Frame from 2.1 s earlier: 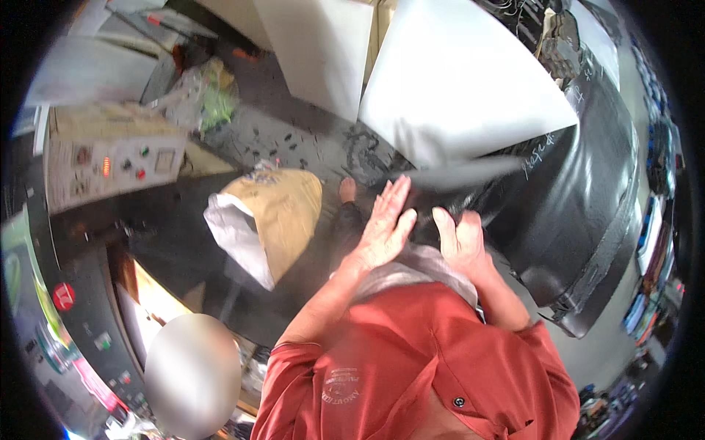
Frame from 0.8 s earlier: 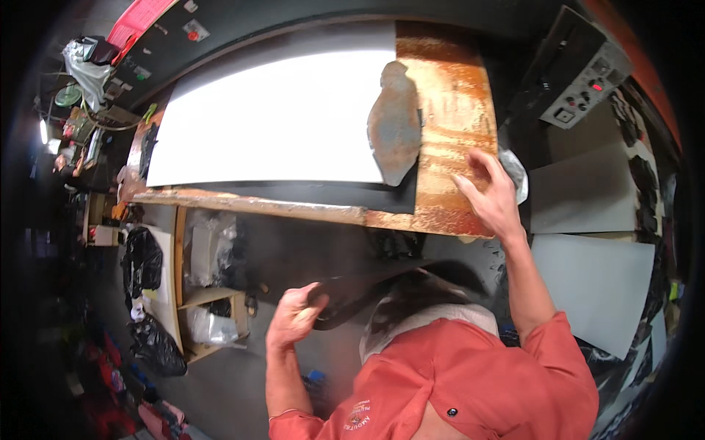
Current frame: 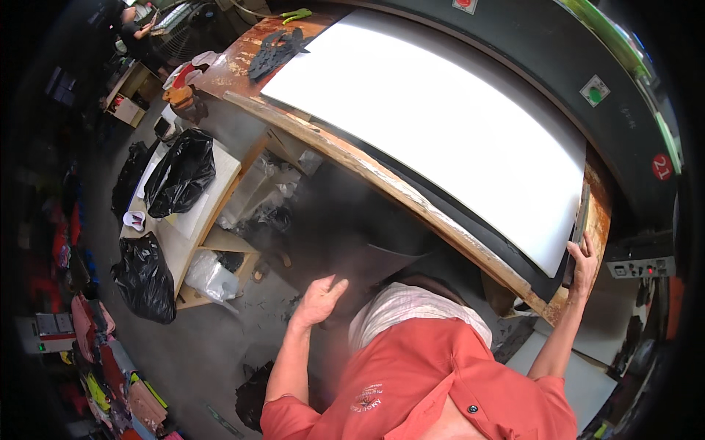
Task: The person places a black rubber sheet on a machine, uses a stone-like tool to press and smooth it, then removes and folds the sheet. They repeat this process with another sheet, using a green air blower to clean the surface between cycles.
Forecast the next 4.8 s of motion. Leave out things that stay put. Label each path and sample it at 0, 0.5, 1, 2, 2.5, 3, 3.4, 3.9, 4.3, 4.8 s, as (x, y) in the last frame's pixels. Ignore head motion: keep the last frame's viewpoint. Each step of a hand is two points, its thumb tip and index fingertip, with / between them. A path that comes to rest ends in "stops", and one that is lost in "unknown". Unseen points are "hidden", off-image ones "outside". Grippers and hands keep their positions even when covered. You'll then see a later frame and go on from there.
black rubber sheet: (358, 262) (357, 271) (432, 295) outside outside hidden hidden hidden hidden hidden
gray sole-shaped metal plate: (579, 225) (492, 128) (498, 148) (498, 148) (498, 148) (498, 148) (498, 148) (492, 130) (486, 124) (485, 130)
left hand: (346, 282)/(346, 285) (340, 286)/(341, 290) (373, 292)/(380, 292) (472, 416)/(485, 411) (413, 424)/(414, 419) (459, 309)/(467, 302) (417, 165)/(420, 131) (417, 188)/(427, 138) (405, 168)/(423, 125) (387, 112)/(398, 79)
right hand: (568, 244)/(580, 230) (477, 165)/(501, 140) (443, 328)/(454, 294) outside outside (409, 404)/(411, 402) (491, 244)/(519, 235) (477, 174)/(497, 143) (465, 168)/(486, 140) (464, 177)/(487, 146)

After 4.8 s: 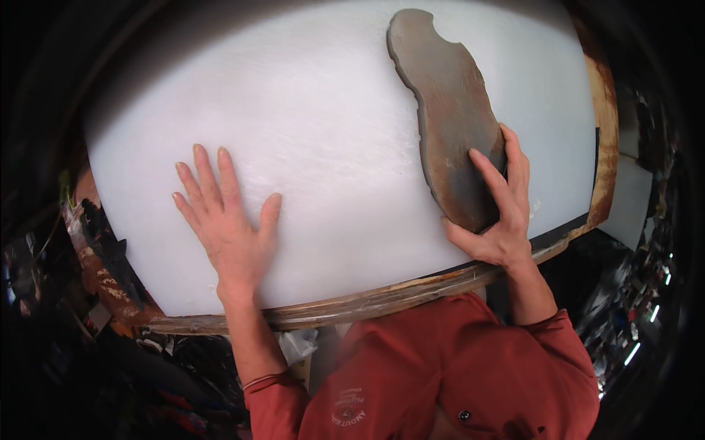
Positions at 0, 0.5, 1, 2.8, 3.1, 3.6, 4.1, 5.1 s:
gray sole-shaped metal plate: (449, 115) (535, 122) (535, 111) (542, 113) (549, 124) (598, 189) (594, 188) (594, 178)
green air blow gun: (65, 185) (65, 185) (65, 185) (144, 353) (215, 290) (218, 313) (160, 343) (214, 372)
left hand: (270, 197)/(225, 149) (200, 158)/(162, 133) (27, 211)/(35, 212) (89, 361)/(79, 353) (149, 274)/(118, 243) (109, 316)/(103, 282) (72, 373)/(63, 320) (126, 401)/(133, 358)
right hand: (457, 214)/(471, 150) (516, 193)/(547, 142) (520, 174)/(548, 134) (513, 170)/(544, 129) (522, 179)/(548, 134) (566, 224)/(592, 195) (565, 214)/(592, 194) (566, 198)/(594, 187)

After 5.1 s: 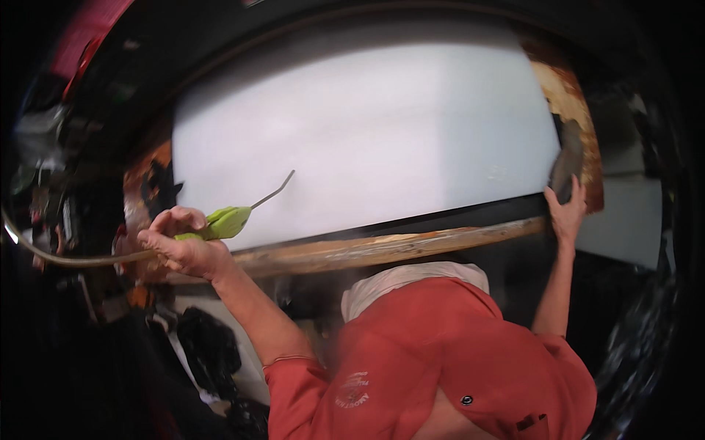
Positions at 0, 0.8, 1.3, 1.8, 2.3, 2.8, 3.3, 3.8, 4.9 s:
gray sole-shaped metal plate: (567, 161) (567, 162) (567, 163) (567, 167) (568, 167) (568, 167) (566, 165) (566, 168) (563, 175)
green air blow gun: (222, 223) (424, 104) (342, 158) (272, 61) (271, 82) (159, 124) (304, 43) (429, 112) (252, 224)
left hand: (136, 234)/(166, 212) (340, 43)/(388, 51) (241, 133)/(291, 126) (196, 52)/(230, 34) (199, 62)/(231, 49) (109, 123)/(130, 108) (226, 17)/(262, 17) (347, 54)/(391, 68) (169, 219)/(194, 204)
right hand: (549, 189)/(574, 173) (541, 191)/(571, 178) (542, 193)/(571, 179) (544, 194)/(572, 181) (545, 195)/(573, 182) (548, 194)/(574, 182) (540, 194)/(570, 180) (537, 194)/(569, 181) (542, 199)/(569, 187)

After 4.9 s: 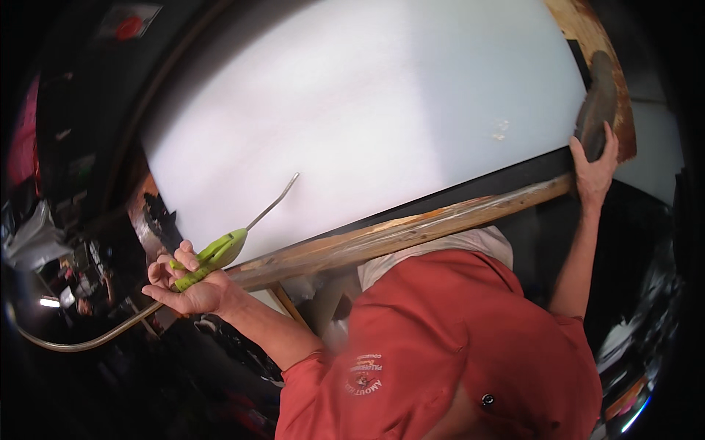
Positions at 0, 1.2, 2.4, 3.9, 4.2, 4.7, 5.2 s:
gray sole-shaped metal plate: (597, 104) (599, 89) (600, 91) stops
green air blow gun: (218, 254) (194, 245) (446, 80) (459, 113) (511, 49) outside outside
left hand: (141, 290)/(157, 263) (163, 280)/(179, 246) (288, 75)/(352, 55) (204, 198)/(242, 174) (213, 143)/(272, 113) outside (245, 15)/outside
right hand: (574, 136)/(605, 120) (584, 116)/(607, 105) (572, 122)/(604, 107) (570, 127)/(603, 112) unknown

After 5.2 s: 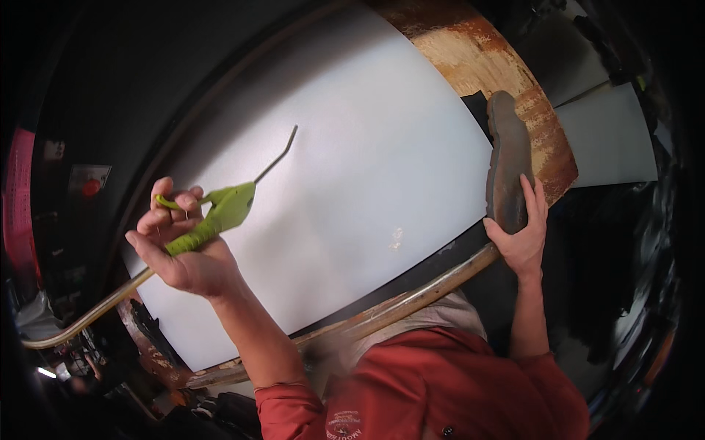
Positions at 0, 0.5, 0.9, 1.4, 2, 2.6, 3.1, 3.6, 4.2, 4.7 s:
gray sole-shaped metal plate: (509, 159) (392, 153) (317, 159) (291, 183) (249, 219) (272, 241) stops
green air blow gun: (224, 211) (201, 335) (199, 328) (210, 343) (169, 372) hidden hidden hidden hidden hidden
wooden sliding tray with white cutting board: (314, 198) (314, 198) (314, 198) (314, 198) (314, 198) (314, 198) (314, 198) (314, 198) (270, 225) (258, 219)
left hand: (130, 244)/(164, 216) (148, 354)/(168, 339) (158, 355)/(173, 343) (168, 380)/(185, 369) outside (28, 260)/(27, 246) (63, 289)/(61, 287) (440, 237)/(434, 208) (481, 211)/(491, 194) (435, 171)/(429, 172)
right hand: (492, 223)/(524, 177) (411, 231)/(419, 162) (354, 218)/(344, 165) (328, 237)/(319, 186) (287, 254)/(279, 213) (356, 281)/(348, 260) (336, 270)/(332, 254) (505, 216)/(502, 206) (601, 85)/(594, 81) (595, 66)/(592, 62)

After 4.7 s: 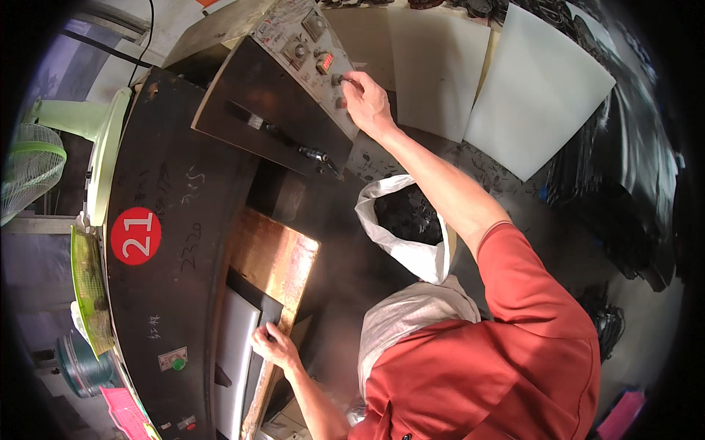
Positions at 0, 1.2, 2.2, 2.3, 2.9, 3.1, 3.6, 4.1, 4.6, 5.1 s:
left hand: (270, 325)/(266, 328) (254, 319)/(253, 326) (246, 321)/(245, 328) stops
right hand: (343, 84)/(344, 78) (358, 93)/(362, 83) (351, 108)/(348, 109) (351, 122)/(346, 118) (320, 169)/(333, 172) (322, 170)/(331, 172) (348, 153)/(338, 142) (318, 166)/(332, 165) (320, 160)/(325, 162) (349, 113)/(344, 115)

